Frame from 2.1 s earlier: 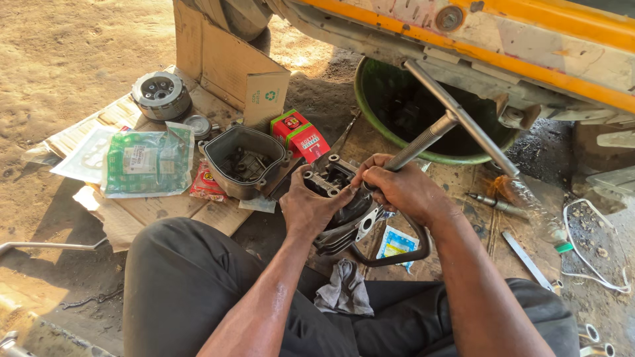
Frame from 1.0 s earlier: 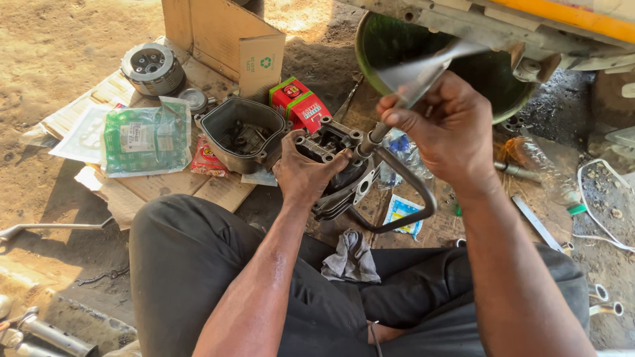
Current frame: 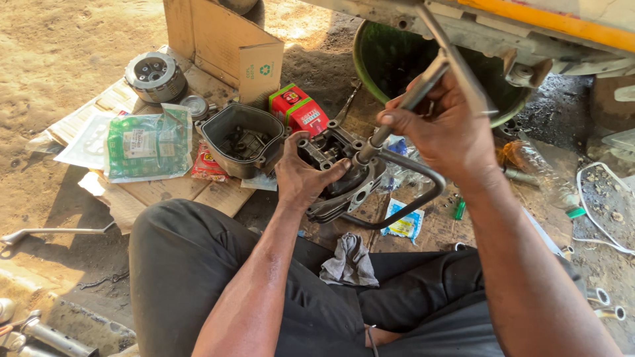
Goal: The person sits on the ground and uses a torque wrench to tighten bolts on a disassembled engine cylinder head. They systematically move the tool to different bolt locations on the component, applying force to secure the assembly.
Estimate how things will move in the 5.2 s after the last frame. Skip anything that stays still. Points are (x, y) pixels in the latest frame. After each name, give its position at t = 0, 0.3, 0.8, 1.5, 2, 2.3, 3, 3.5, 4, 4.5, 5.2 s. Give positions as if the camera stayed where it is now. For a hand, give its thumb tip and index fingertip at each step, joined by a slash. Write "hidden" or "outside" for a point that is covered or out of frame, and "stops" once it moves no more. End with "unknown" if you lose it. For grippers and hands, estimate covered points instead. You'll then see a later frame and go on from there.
T-handle C-shaped clamp tool: (371, 148) (374, 138) (371, 139) (371, 138) (377, 137) (379, 138) (377, 136) (377, 138) (376, 138) (364, 126) (365, 124)
left hand: (346, 167)/(310, 138) (345, 159)/(301, 140) (345, 159)/(304, 143) (349, 157)/(306, 140) (346, 158)/(305, 139) (347, 158)/(304, 138) (348, 158)/(306, 140) (348, 156)/(305, 138) (350, 158)/(306, 138) (329, 128)/(314, 111) (354, 167)/(318, 127)
right hand: (387, 111)/(412, 90) (365, 116)/(401, 86) (367, 105)/(406, 90) (371, 106)/(402, 75) (382, 103)/(408, 79) (396, 98)/(403, 76) (381, 99)/(410, 71) (391, 94)/(411, 63) (382, 105)/(399, 80) (372, 96)/(385, 84) (372, 84)/(374, 75)

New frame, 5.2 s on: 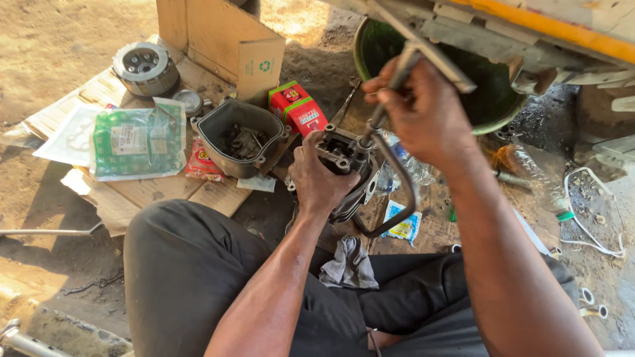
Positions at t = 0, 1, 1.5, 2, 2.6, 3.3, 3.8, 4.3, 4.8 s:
engine cylinder head: (341, 171) (344, 162) (345, 166) (344, 166) (342, 165) (342, 167) (343, 164) (349, 161) (350, 160)
T-handle C-shaped clamp tool: (372, 132) (391, 146) (386, 137) (385, 131) (384, 130) (365, 133) (379, 145) (389, 154) (394, 150)
left hand: (355, 173)/(319, 132) (354, 168)/(319, 130) (354, 168)/(318, 133) (352, 164)/(317, 133) (351, 163)/(315, 133) (344, 166)/(318, 130) (350, 171)/(328, 127) (357, 168)/(330, 129) (358, 169)/(330, 128)
right hand: (381, 92)/(383, 83) (406, 110)/(420, 83) (390, 106)/(398, 81) (395, 96)/(406, 77) (393, 91)/(403, 86) (422, 78)/(428, 5) (499, 78)/(422, 88) (444, 101)/(450, 58) (497, 134)/(482, 113)

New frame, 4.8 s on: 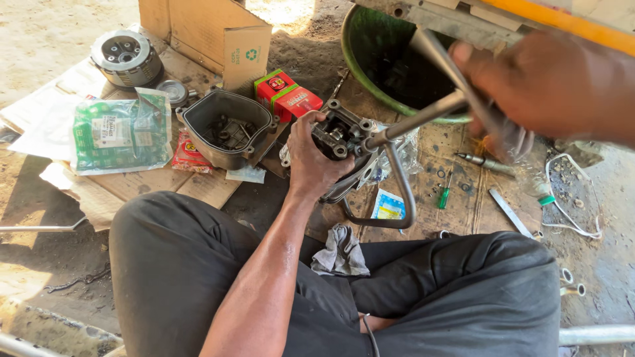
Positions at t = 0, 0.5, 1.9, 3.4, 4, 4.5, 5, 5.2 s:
engine cylinder head: (341, 149) (343, 150) (349, 173) (353, 154) (348, 149) stops
T-handle C-shaped clamp tool: (385, 138) (394, 143) (417, 149) (414, 142) (402, 131) (399, 127) (425, 127) (408, 132)
left hand: (349, 157)/(321, 116) (352, 159)/(325, 115) (356, 180)/(333, 138) (359, 165)/(337, 119) (366, 161)/(335, 125) (355, 160)/(330, 127) (360, 160)/(335, 128) (361, 159)/(333, 126)
right hand: (486, 120)/(472, 100) (453, 101)/(482, 112) (453, 65)/(489, 125) (455, 70)/(490, 153) (445, 83)/(458, 98) (456, 107)/(471, 65) (505, 113)/(467, 45) (483, 110)/(510, 78)

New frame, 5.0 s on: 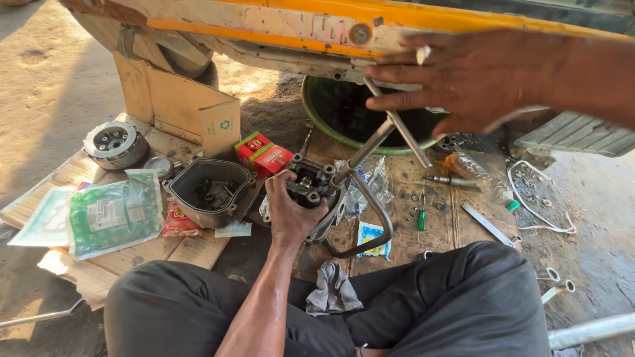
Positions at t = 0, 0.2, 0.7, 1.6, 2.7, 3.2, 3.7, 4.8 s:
engine cylinder head: (312, 195) (310, 194) (311, 196) (308, 196) (323, 210) stops
T-handle C-shaped clamp tool: (350, 169) (351, 170) (344, 171) (340, 166) (341, 154) (338, 152) (342, 152) (363, 163)
left hand: (323, 199)/(294, 175) (323, 198)/(292, 174) (324, 199)/(292, 174) (325, 199)/(292, 178) (336, 214)/(307, 163) (335, 213)/(309, 167) (335, 174)/(311, 173) (350, 177)/(327, 171)
right hand: (415, 145)/(361, 101) (407, 142)/(425, 110) (407, 121)/(427, 100) (358, 114)/(394, 108) (351, 118)/(343, 126) (332, 102)/(328, 99) (410, 174)/(407, 171) (380, 183)/(375, 182)

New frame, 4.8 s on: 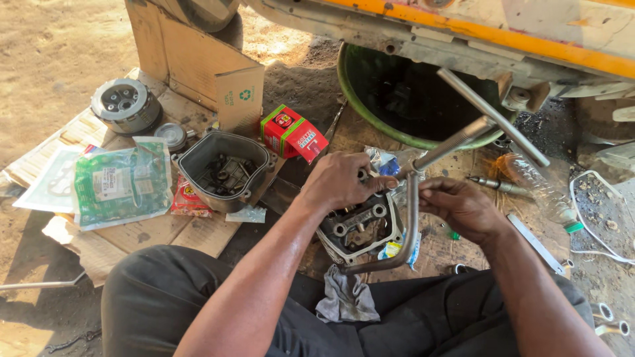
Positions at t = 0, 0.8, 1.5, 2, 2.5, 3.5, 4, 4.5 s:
T-handle C-shaped clamp tool: (413, 172) (415, 170) (415, 165) (414, 167) (414, 164) (377, 160) (398, 166) (401, 171)
left hand: (396, 187)/(367, 173) (400, 189)/(370, 174) (398, 190)/(366, 176) (398, 193)/(372, 181) (396, 189)/(369, 176) (367, 218)/(365, 170) (361, 224)/(384, 169) (348, 218)/(386, 173)
right hand: (426, 194)/(420, 191) (393, 188)/(385, 184) (393, 189)/(381, 181) (387, 185)/(379, 183) (394, 205)/(394, 191) (376, 197)/(374, 182) (417, 187)/(453, 112) (438, 147)/(447, 108)

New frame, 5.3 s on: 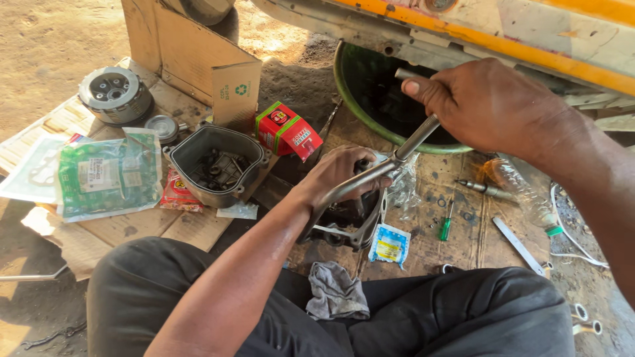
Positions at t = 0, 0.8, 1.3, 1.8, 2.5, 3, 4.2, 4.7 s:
engine cylinder head: (349, 203) (345, 202) (343, 203) (345, 206) (340, 207) (339, 207) (347, 216) (353, 214)
T-handle C-shaped clamp tool: (396, 162) (395, 159) (389, 150) (406, 168) (390, 151) (385, 147) (401, 163) (404, 162)
left hand: (389, 186)/(371, 164) (382, 193)/(378, 172) (356, 217)/(377, 160) (389, 191)/(387, 162) (380, 176)/(365, 163) (379, 175)/(371, 170) (367, 222)/(370, 171) (369, 220)/(368, 173)
right hand: (408, 89)/(445, 115) (476, 80)/(457, 83) (409, 191)/(403, 178) (377, 193)/(381, 186) (365, 190)/(371, 185) (363, 191)/(370, 184) (377, 198)/(376, 178) (408, 196)/(403, 176)

